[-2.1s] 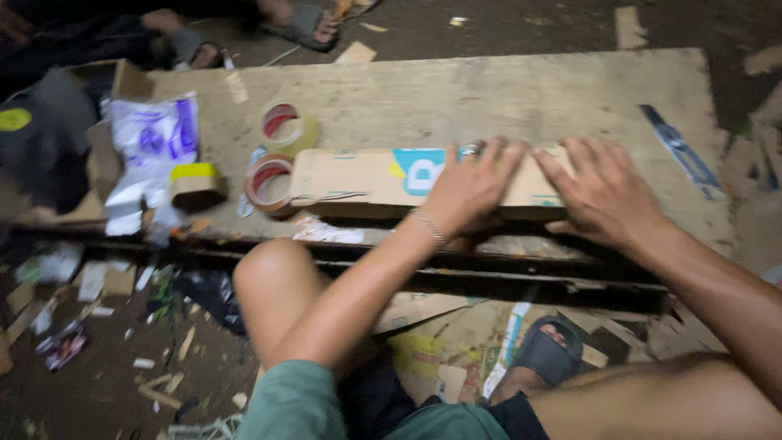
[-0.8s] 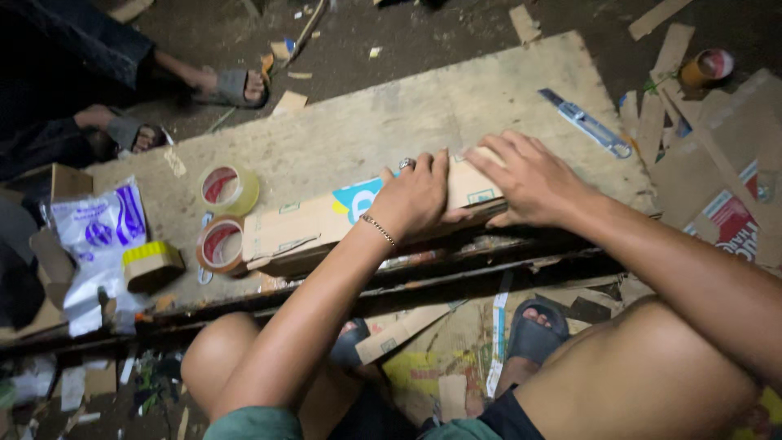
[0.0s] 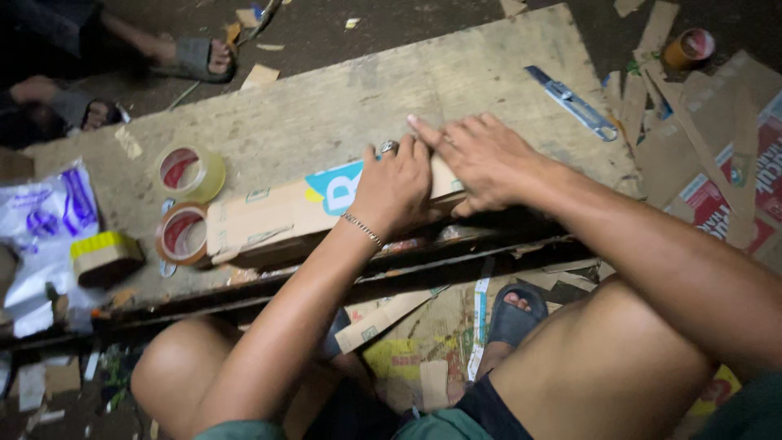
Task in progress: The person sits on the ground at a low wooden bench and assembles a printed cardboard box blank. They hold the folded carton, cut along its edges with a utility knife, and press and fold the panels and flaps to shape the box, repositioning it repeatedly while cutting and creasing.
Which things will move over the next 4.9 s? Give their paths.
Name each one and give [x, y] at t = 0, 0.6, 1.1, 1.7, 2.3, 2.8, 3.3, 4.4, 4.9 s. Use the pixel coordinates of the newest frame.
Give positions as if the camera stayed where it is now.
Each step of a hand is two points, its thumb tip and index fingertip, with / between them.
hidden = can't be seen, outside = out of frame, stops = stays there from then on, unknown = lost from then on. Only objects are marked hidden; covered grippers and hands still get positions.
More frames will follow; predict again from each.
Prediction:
long printed cardboard box: [354, 205] [407, 57] [413, 131] [412, 116] [401, 126] [406, 152] [403, 148] [407, 151] [401, 157]
left hand: [437, 216]/[417, 141] [372, 189]/[380, 167] [369, 180]/[358, 155] [365, 172]/[373, 133] [333, 228]/[353, 149] [324, 235]/[355, 168] [333, 229]/[319, 142] [309, 168]/[307, 145] [312, 219]/[310, 173]
right hand: [463, 217]/[417, 116] [446, 155]/[442, 125] [382, 197]/[378, 195] [377, 175]/[355, 198] [413, 190]/[418, 158] [428, 176]/[419, 174] [370, 223]/[370, 183] [376, 218]/[372, 203] [362, 220]/[343, 206]

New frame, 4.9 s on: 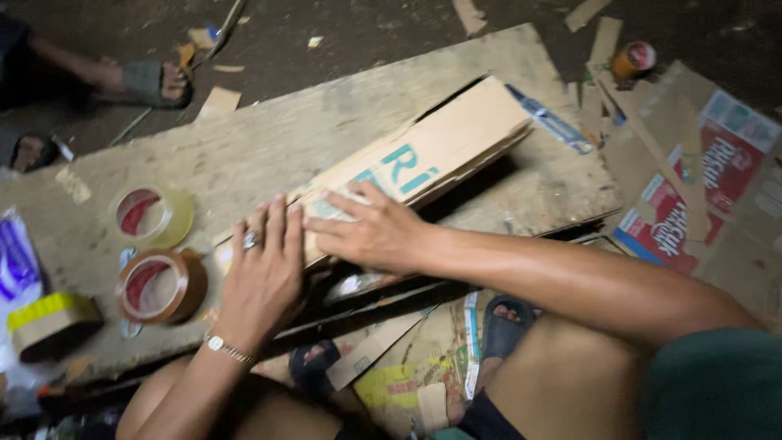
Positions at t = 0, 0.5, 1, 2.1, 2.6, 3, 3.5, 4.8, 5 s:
long printed cardboard box: [385, 181] [383, 175] [370, 162] [366, 158] [367, 158] [368, 161] [368, 157] [350, 139] [350, 140]
blue utility knife: [552, 121] [538, 112] [582, 100] [435, 129] [437, 121] [445, 128] [438, 127] [404, 131] [436, 144]
left hand: [295, 253]/[290, 205] [315, 254]/[283, 190] [301, 225]/[272, 163] [304, 223]/[273, 159] [306, 225]/[273, 160] [306, 228]/[272, 164] [309, 229]/[273, 165] [307, 241]/[262, 162] [308, 240]/[262, 158]
right hand: [350, 250]/[329, 237] [531, 100]/[549, 91] [586, 108]/[594, 105] [435, 144]/[439, 157] [449, 134]/[454, 140] [457, 142]/[456, 148] [447, 141]/[455, 145] [405, 143]/[412, 148] [436, 131]/[430, 148]

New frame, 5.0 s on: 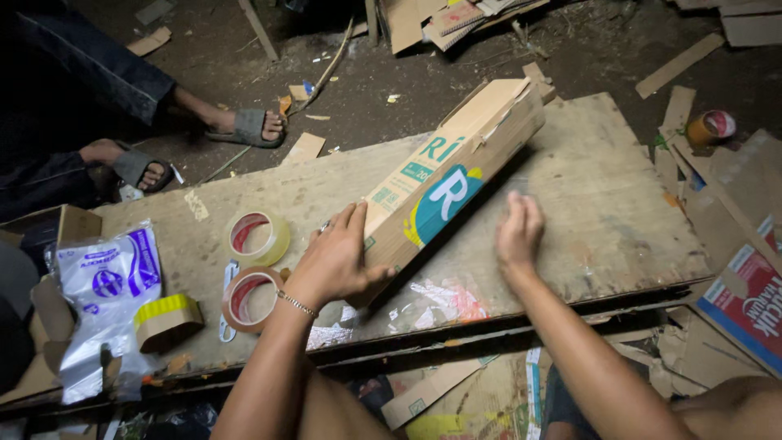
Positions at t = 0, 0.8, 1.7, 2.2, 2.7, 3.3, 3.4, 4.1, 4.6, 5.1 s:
long printed cardboard box: [440, 189] [453, 200] [450, 202] [451, 196] [452, 199] [449, 195] stops
blue utility knife: [516, 198] [540, 147] [504, 166] [491, 175] [496, 168] [486, 172] [485, 170] [462, 190] [453, 189] [460, 195]
left hand: [393, 276]/[360, 200] [398, 280]/[405, 213] [392, 278]/[366, 203] [392, 272]/[362, 199] stops
right hand: [516, 186]/[508, 201] [520, 159]/[524, 163] [508, 177]/[520, 180] [489, 187]/[491, 196] [491, 181]/[492, 193] [487, 178]/[494, 181] [485, 178]/[490, 181] [456, 190]/[460, 198] [452, 203]/[458, 216] [459, 201]/[465, 202]

